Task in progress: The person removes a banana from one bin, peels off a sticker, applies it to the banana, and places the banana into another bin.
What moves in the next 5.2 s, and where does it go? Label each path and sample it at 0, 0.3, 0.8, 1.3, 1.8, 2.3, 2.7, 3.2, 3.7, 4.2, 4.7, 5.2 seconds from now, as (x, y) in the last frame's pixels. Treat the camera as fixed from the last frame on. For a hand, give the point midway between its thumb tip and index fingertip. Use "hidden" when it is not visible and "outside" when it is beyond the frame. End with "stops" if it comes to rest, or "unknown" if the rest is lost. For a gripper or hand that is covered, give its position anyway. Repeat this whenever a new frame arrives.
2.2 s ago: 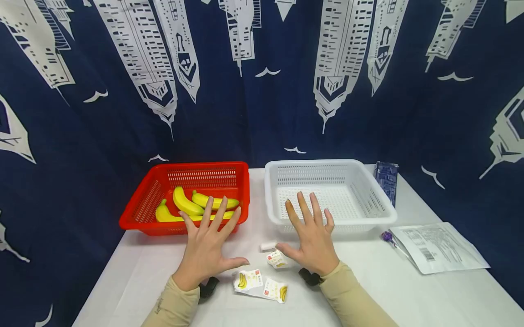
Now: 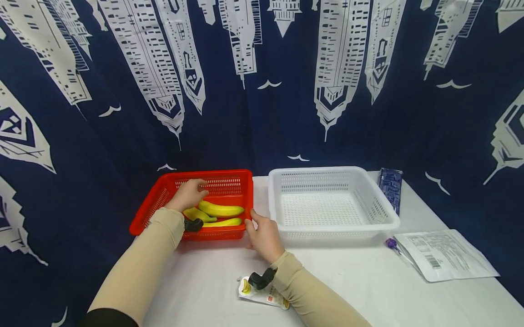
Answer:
yellow banana: (220, 210) (220, 210) (221, 210) (221, 206) (220, 205) (214, 196) (216, 186) (235, 207) (240, 232) (263, 257) (262, 267) (260, 270)
left hand: (214, 188) (214, 198) (219, 207) (218, 208) (218, 208) (213, 201) (217, 192) (238, 221) (246, 243) (263, 262) (258, 265) (259, 267)
right hand: (253, 215) (253, 215) (253, 215) (253, 214) (253, 214) (253, 214) (253, 214) (252, 214) (258, 223) (297, 231) (300, 252) (298, 258)

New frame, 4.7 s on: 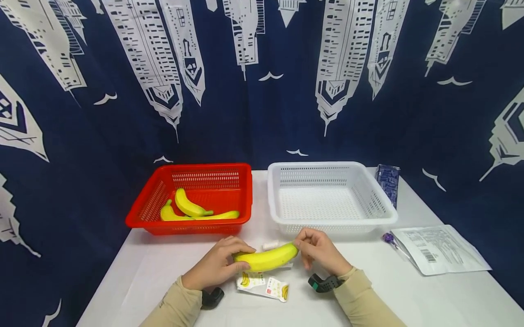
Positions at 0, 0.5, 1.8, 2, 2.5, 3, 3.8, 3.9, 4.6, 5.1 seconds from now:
white banana label sticker: (251, 281) (251, 281) (255, 282) (257, 279) (258, 253) (253, 245) (255, 259) (255, 261) (255, 263) (249, 251)
white banana label with backing paper: (277, 290) (277, 290) (274, 289) (275, 278) (276, 270) (267, 268) (261, 267) (261, 269) (263, 272) (261, 266)
left hand: (258, 260) (259, 261) (257, 286) (257, 283) (255, 258) (252, 252) (263, 256) (262, 255) (263, 257) (250, 247)
right hand: (300, 246) (298, 252) (296, 256) (296, 257) (284, 245) (271, 252) (265, 258) stops

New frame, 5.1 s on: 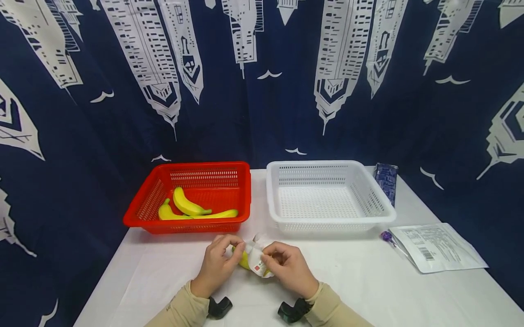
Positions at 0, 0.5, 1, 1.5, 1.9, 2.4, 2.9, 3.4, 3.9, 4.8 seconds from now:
white banana label sticker: (248, 250) (241, 233) (242, 231) (237, 231) (244, 238) (256, 242) (259, 246) (263, 250) (257, 264) (262, 261)
white banana label with backing paper: (260, 265) (275, 252) (279, 250) (287, 241) (293, 237) (304, 240) stops
left hand: (248, 246) (236, 234) (235, 232) (238, 235) (248, 240) (256, 247) (262, 256) (263, 256) (258, 251) (260, 258)
right hand: (266, 258) (282, 244) (288, 242) (300, 236) (299, 235) (264, 252) (269, 252) (271, 254) (266, 266) (274, 257)

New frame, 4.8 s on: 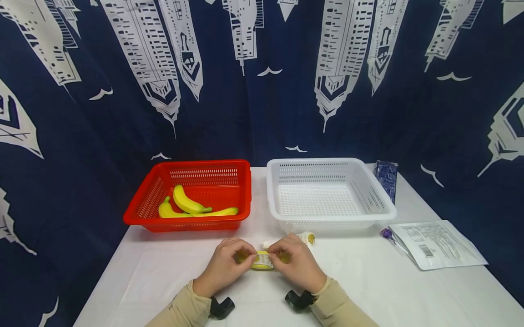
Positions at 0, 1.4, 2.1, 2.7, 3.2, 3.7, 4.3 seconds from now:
left hand: (261, 256) (260, 257) (266, 260) (263, 254) (266, 256) (267, 256) (273, 223)

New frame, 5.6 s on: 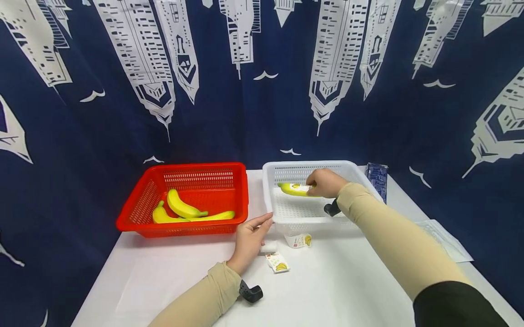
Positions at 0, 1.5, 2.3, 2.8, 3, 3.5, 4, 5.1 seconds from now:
yellow banana: (182, 208) (182, 208) (182, 208) (182, 208) (182, 208) (182, 208) (182, 208) (191, 201)
left hand: (278, 217) (279, 219) (278, 222) (270, 225) (254, 214) (183, 167) (175, 183) (181, 206)
right hand: (316, 193) (305, 191) (292, 189) (277, 222) (262, 217) (247, 213) stops

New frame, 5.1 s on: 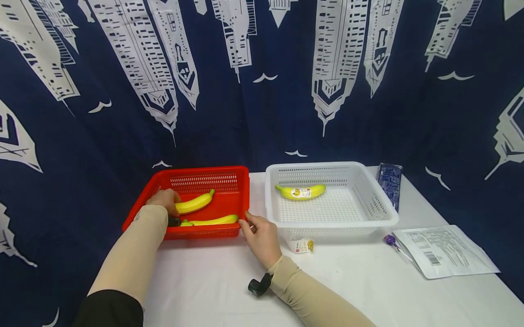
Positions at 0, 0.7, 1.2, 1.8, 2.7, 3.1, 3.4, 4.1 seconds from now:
yellow banana: (194, 204) (194, 201) (205, 189) (247, 218) (270, 261) (267, 283) (263, 285) (262, 286)
left hand: (185, 209) (189, 205) (201, 196) (241, 233) (257, 266) (257, 284) stops
right hand: (247, 217) (247, 216) (247, 217) (250, 229) (302, 228) (301, 260) (299, 267) (280, 256)

